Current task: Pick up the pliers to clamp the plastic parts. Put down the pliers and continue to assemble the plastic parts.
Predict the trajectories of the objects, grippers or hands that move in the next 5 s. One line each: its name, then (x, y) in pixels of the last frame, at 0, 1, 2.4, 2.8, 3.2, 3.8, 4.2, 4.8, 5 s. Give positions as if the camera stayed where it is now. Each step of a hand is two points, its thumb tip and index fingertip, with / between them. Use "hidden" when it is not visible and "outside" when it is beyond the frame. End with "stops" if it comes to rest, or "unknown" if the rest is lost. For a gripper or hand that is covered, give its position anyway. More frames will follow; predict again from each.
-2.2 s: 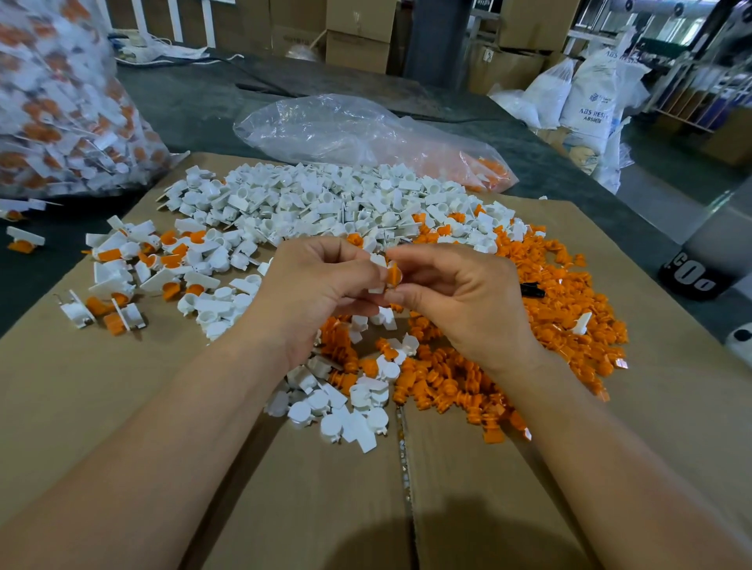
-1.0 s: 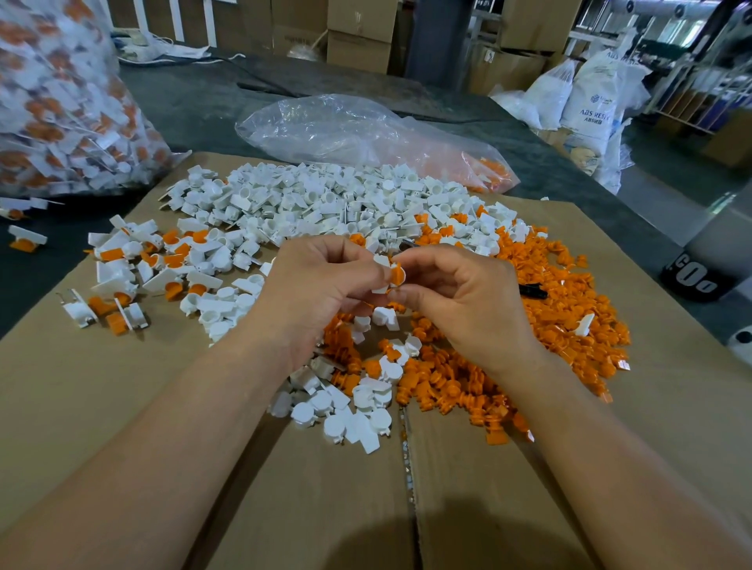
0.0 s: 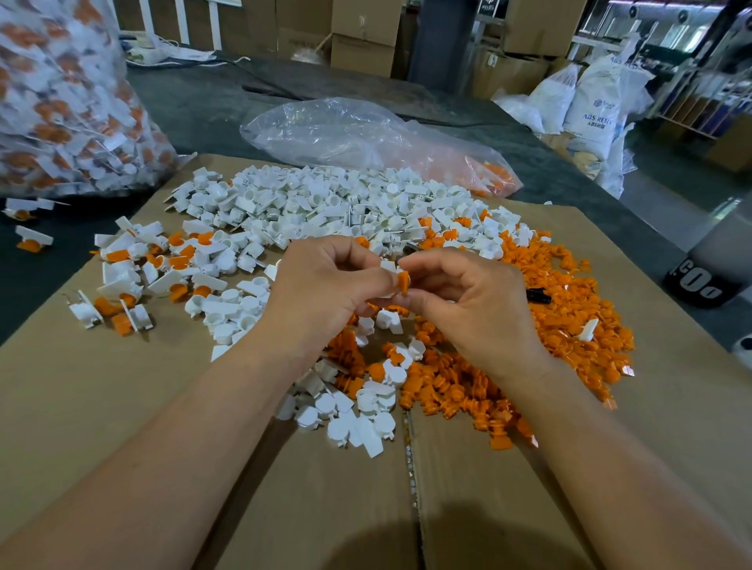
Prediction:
red-handled pliers wrapped in cloth: hidden (445, 270) (405, 256) (405, 261) (401, 265) (435, 241) (445, 261) (436, 277) (433, 276)
white plastic clip with orange insert: (397, 279) (380, 260) (348, 225) (347, 232) (344, 236) (321, 217) (144, 198) hidden hidden
left hand: (402, 276)/(390, 279) (386, 262)/(372, 260) (353, 228)/(353, 230) (356, 236)/(358, 238) (351, 243)/(353, 245) (324, 218)/(333, 222) (162, 206)/(173, 198) (299, 254)/(304, 244) (306, 259)/(307, 233)
right hand: (389, 292)/(391, 259) (459, 297)/(473, 234) (406, 284)/(426, 271) (403, 294)/(423, 287) (404, 298)/(418, 292) (429, 273)/(450, 242) (437, 295)/(469, 250) (421, 308)/(455, 255) (423, 297)/(454, 256)

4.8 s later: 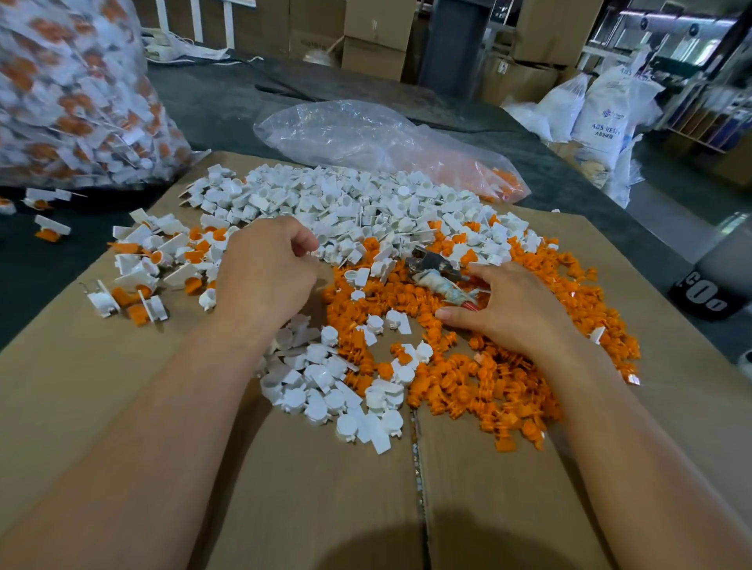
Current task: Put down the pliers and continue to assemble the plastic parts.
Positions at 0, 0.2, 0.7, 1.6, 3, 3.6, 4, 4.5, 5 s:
red-handled pliers wrapped in cloth: (447, 280) (445, 278) (437, 267) (437, 267) (437, 267) (437, 267) (437, 267) hidden hidden
white plastic clip: hidden hidden hidden (381, 278) (394, 275) (398, 279) (403, 280) (400, 269) (394, 265)
orange plastic insert: hidden hidden hidden (433, 289) (430, 262) (410, 281) (415, 284) (411, 277) (410, 273)
left hand: (311, 252)/(316, 242) (318, 258)/(319, 232) (326, 257)/(318, 228) (374, 289)/(389, 257) (393, 292)/(391, 282) (406, 295)/(399, 285) (405, 294)/(404, 288) (405, 278)/(403, 273) (403, 283)/(403, 269)
right hand: (429, 310)/(463, 259) (432, 299)/(463, 260) (436, 263)/(439, 257) (427, 286)/(425, 280) (428, 261)/(433, 258) (409, 280)/(417, 288) (416, 288)/(426, 302) (411, 275)/(415, 291) (403, 283)/(404, 238)

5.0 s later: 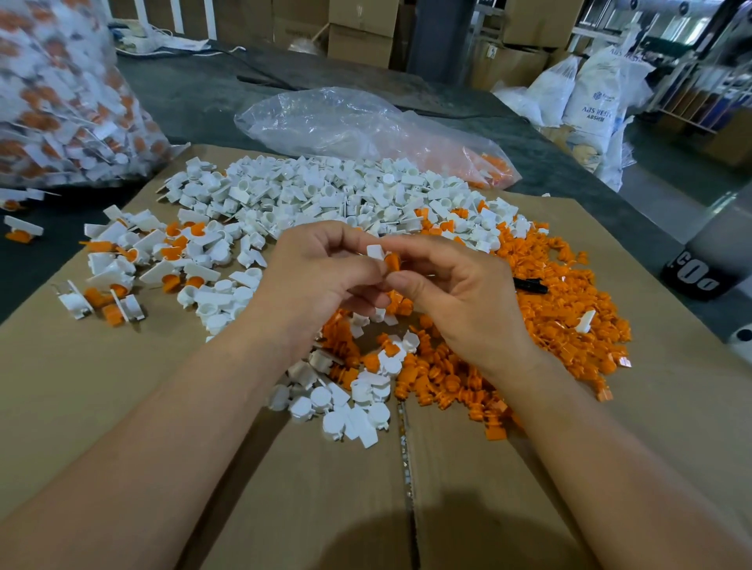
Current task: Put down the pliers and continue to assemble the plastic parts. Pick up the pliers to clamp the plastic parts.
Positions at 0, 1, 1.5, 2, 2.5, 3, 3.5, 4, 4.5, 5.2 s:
red-handled pliers wrapped in cloth: hidden hidden hidden hidden hidden hidden hidden hidden (439, 271) (468, 208)
white plastic clip: (376, 254) (382, 261) (379, 270) (381, 274) (378, 269) (381, 268) (382, 269) (380, 271) (371, 258) (360, 245)
orange plastic insert: (392, 262) (396, 270) (395, 272) (395, 275) (392, 271) (394, 272) (396, 274) (396, 275) (384, 257) (371, 242)
left hand: (386, 273)/(385, 258) (395, 277)/(389, 269) (391, 283)/(386, 276) (389, 287)/(387, 281) (389, 280)/(382, 276) (392, 278)/(387, 273) (394, 281)/(389, 276) (391, 282)/(387, 275) (379, 265)/(374, 259) (372, 255)/(363, 247)
right hand: (386, 272)/(384, 225) (387, 286)/(395, 222) (386, 286)/(386, 231) (389, 287)/(387, 234) (388, 289)/(384, 233) (382, 294)/(389, 252) (385, 288)/(383, 246) (383, 293)/(383, 246) (435, 317)/(457, 252) (478, 251)/(476, 213)

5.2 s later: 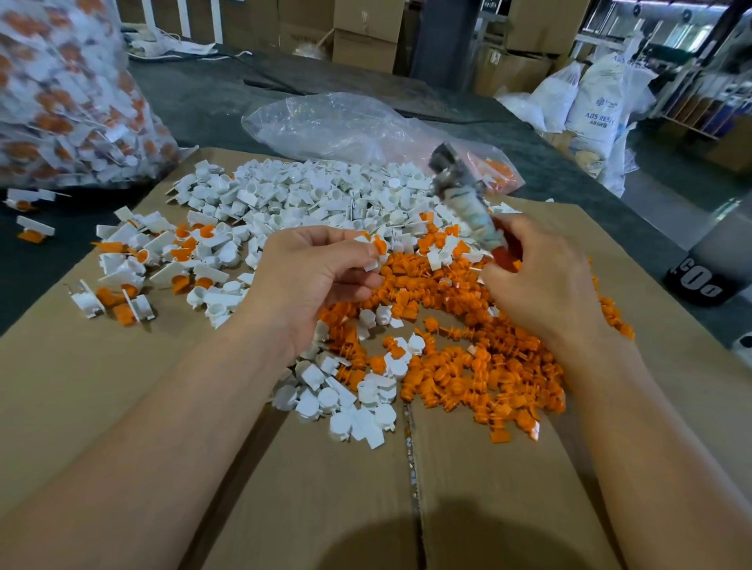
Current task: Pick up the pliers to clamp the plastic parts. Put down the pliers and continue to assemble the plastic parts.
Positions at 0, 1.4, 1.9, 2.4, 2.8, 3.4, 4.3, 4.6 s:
red-handled pliers wrapped in cloth: (474, 213) (419, 255) (403, 261) (426, 246) (451, 254) (447, 260) (432, 260) (432, 260)
white plastic clip: (368, 248) (345, 224) (336, 233) (314, 206) (160, 193) hidden hidden hidden
orange plastic insert: (378, 246) (360, 222) (348, 232) (307, 197) (141, 195) hidden hidden hidden
left hand: (379, 258)/(371, 250) (360, 231)/(358, 228) (348, 241)/(348, 235) (317, 204)/(326, 212) (169, 197)/(184, 189) (320, 252)/(324, 247) (335, 257)/(353, 253) (344, 266)/(341, 245)
right hand: (484, 255)/(482, 217) (412, 287)/(421, 277) (403, 294)/(420, 292) (419, 277)/(439, 242) (438, 282)/(474, 243) (429, 292)/(468, 251) (438, 249)/(438, 249) (400, 297)/(398, 286)

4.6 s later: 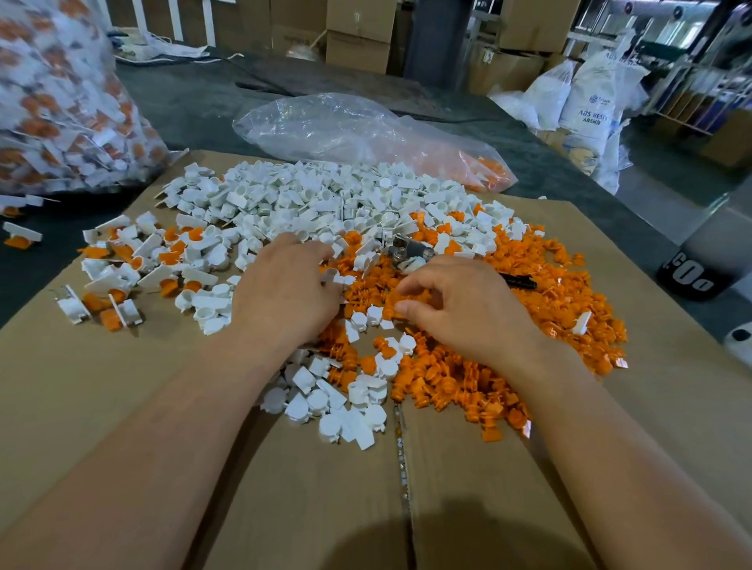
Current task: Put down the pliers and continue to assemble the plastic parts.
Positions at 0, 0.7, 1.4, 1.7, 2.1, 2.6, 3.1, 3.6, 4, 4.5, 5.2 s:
white plastic clip: hidden (328, 250) (362, 268) (372, 260) (391, 264) (395, 269) (384, 257) (379, 269) stops
orange plastic insert: hidden hidden (400, 261) (389, 263) (404, 273) (405, 277) (396, 263) (392, 270) stops
left hand: (335, 267)/(331, 246) (330, 267)/(334, 241) (373, 282)/(376, 248) (388, 282)/(393, 249) (398, 288)/(399, 253) (400, 279)/(409, 262) (381, 258)/(392, 251) (380, 263)/(390, 259) (381, 279)/(382, 269) (384, 274)/(382, 263) (383, 272)/(379, 260)
right hand: (391, 296)/(389, 286) (392, 293)/(388, 292) (397, 261)/(395, 251) (389, 264)/(396, 267) (399, 274)/(409, 287) (400, 278)/(407, 292) (388, 266)/(391, 240) (390, 277)/(395, 236) (377, 287)/(382, 243) (380, 288)/(377, 244) (382, 285)/(379, 253)

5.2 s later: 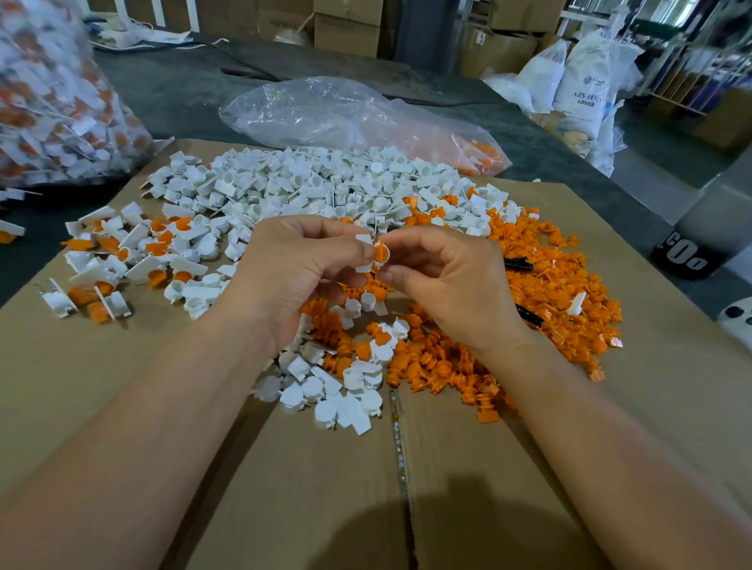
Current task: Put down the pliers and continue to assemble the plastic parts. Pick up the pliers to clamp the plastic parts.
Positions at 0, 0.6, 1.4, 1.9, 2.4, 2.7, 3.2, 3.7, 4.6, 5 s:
red-handled pliers wrapped in cloth: hidden hidden hidden (429, 255) (433, 225) (431, 214) (409, 229) (398, 239) (396, 240) (388, 244)
white plastic clip: (367, 250) (368, 255) (367, 262) (362, 253) (347, 238) (334, 227) (324, 218) (320, 215) (324, 216) (319, 222)
orange plastic insert: (381, 253) (382, 260) (383, 265) (375, 252) (359, 236) (344, 221) (335, 212) (333, 211) (336, 214) (331, 219)
left hand: (375, 257)/(370, 244) (377, 262)/(375, 251) (377, 270)/(373, 261) (369, 258)/(363, 246) (364, 246)/(352, 233) (344, 229)/(335, 221) (335, 220)/(323, 212) (333, 219)/(323, 212) (338, 220)/(329, 214) (335, 225)/(334, 222)
right hand: (375, 270)/(371, 237) (376, 269)/(377, 236) (368, 279)/(367, 230) (434, 294)/(454, 234) (461, 263)/(466, 217) (438, 240)/(456, 213) (410, 259)/(431, 214) (398, 267)/(417, 228) (394, 270)/(418, 259) (387, 276)/(414, 278)

